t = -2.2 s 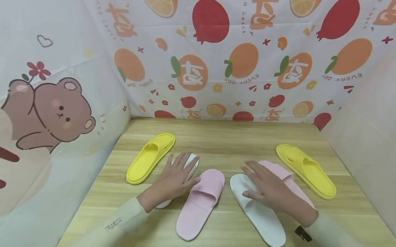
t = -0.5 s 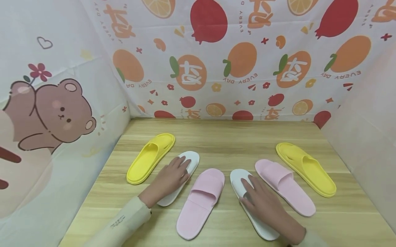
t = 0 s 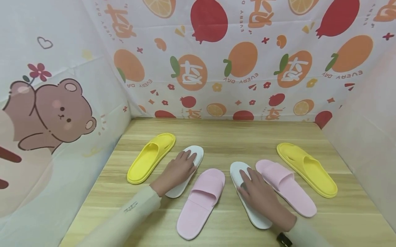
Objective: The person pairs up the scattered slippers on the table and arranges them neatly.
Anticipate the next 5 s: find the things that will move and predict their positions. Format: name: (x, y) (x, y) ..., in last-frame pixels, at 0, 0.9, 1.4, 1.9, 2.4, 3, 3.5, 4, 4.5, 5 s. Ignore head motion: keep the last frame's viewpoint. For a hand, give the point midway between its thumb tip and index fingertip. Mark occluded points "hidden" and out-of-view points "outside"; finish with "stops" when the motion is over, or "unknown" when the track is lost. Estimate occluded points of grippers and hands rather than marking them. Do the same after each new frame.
white slipper: (184, 171) (196, 160) (203, 152) (209, 148) (213, 145) (217, 142) (218, 138) stops
white slipper: (250, 194) (244, 175) (242, 166) (239, 158) (237, 150) (235, 142) (236, 138) stops
left hand: (185, 161) (195, 151) (201, 145) (206, 140) (210, 137) (213, 132) (215, 128) (214, 123) (212, 119) (210, 130)
right hand: (230, 180) (225, 161) (224, 152) (223, 146) (222, 139) (221, 131) (222, 127) (223, 122) (229, 118) (231, 128)

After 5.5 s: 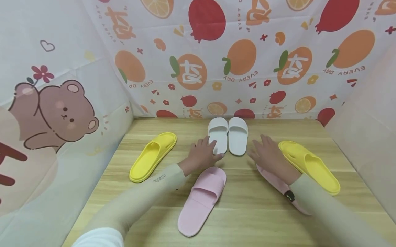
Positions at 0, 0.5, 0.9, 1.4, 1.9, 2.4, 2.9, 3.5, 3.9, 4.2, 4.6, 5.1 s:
pink slipper: (202, 200) (202, 200) (202, 200) (202, 202) (200, 199) (197, 195) (199, 197) (199, 196) (202, 195) (202, 195) (202, 196) (194, 193)
pink slipper: (285, 187) (285, 187) (285, 187) (283, 183) (271, 188) (263, 182) (254, 172) (253, 187) (250, 194) (240, 197) (226, 196) (212, 191)
left hand: (209, 148) (210, 169) (208, 184) (204, 188) (199, 184) (195, 180) (196, 179) (197, 180) (198, 180) (197, 180) (195, 181) (187, 177)
right hand: (242, 147) (257, 167) (266, 176) (267, 177) (258, 181) (252, 183) (244, 184) (243, 184) (237, 184) (229, 183) (216, 182) (205, 178)

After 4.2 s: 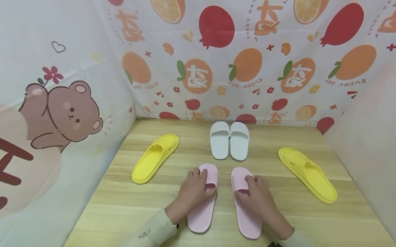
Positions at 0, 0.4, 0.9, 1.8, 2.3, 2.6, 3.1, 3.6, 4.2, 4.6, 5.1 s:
pink slipper: (203, 198) (203, 198) (195, 195) (180, 181) (178, 171) (177, 167) (178, 158) (178, 152) (180, 145) (180, 141) (181, 140)
pink slipper: (246, 202) (233, 200) (220, 196) (202, 182) (199, 172) (198, 168) (198, 159) (197, 153) (197, 145) (197, 141) (198, 140)
left hand: (200, 183) (197, 183) (190, 180) (175, 168) (173, 159) (173, 156) (173, 147) (173, 142) (173, 134) (175, 130) (174, 127)
right hand: (231, 186) (218, 185) (208, 181) (192, 169) (188, 160) (187, 156) (186, 149) (186, 143) (186, 138) (185, 134) (186, 132)

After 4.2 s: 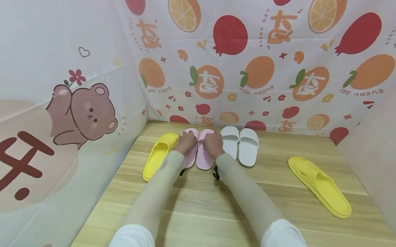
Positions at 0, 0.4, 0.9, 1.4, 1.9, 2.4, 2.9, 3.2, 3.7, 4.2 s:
yellow slipper: (159, 156) (159, 156) (159, 156) (159, 156) (159, 156) (159, 156) (170, 160) (171, 160) (171, 165) (175, 177)
yellow slipper: (320, 186) (320, 186) (320, 186) (320, 186) (320, 186) (320, 186) (319, 184) (319, 184) (316, 187) (314, 196)
left hand: (183, 137) (184, 134) (184, 130) (187, 127) (175, 137) (163, 142) (160, 143) (159, 143) (158, 148) (160, 158)
right hand: (195, 141) (195, 138) (195, 135) (205, 131) (232, 133) (268, 146) (297, 165) (297, 167) (297, 171) (292, 177)

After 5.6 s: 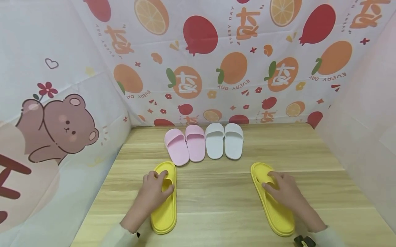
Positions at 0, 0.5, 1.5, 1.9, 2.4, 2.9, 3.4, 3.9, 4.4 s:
yellow slipper: (164, 197) (172, 204) (200, 203) (210, 203) (219, 201) (227, 199) (229, 200) (233, 198) (237, 197)
yellow slipper: (272, 198) (265, 202) (244, 205) (240, 206) (245, 204) (253, 202) (255, 204) (259, 203) (263, 201)
left hand: (159, 180) (168, 187) (197, 187) (206, 188) (216, 187) (225, 186) (227, 187) (231, 186) (235, 186)
right hand: (256, 179) (249, 183) (228, 186) (224, 186) (230, 184) (240, 184) (242, 184) (247, 183) (251, 182)

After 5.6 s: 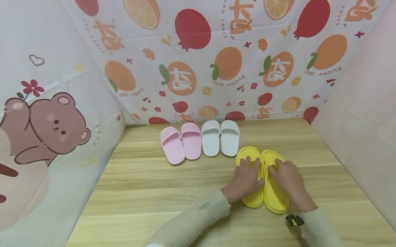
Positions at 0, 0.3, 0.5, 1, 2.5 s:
yellow slipper: (251, 177) (253, 170) (253, 166) (255, 157) (253, 138)
yellow slipper: (275, 181) (276, 174) (276, 170) (277, 159) (272, 139)
left hand: (252, 169) (253, 164) (254, 159) (255, 150) (252, 132)
right hand: (264, 166) (265, 159) (265, 154) (264, 144) (261, 126)

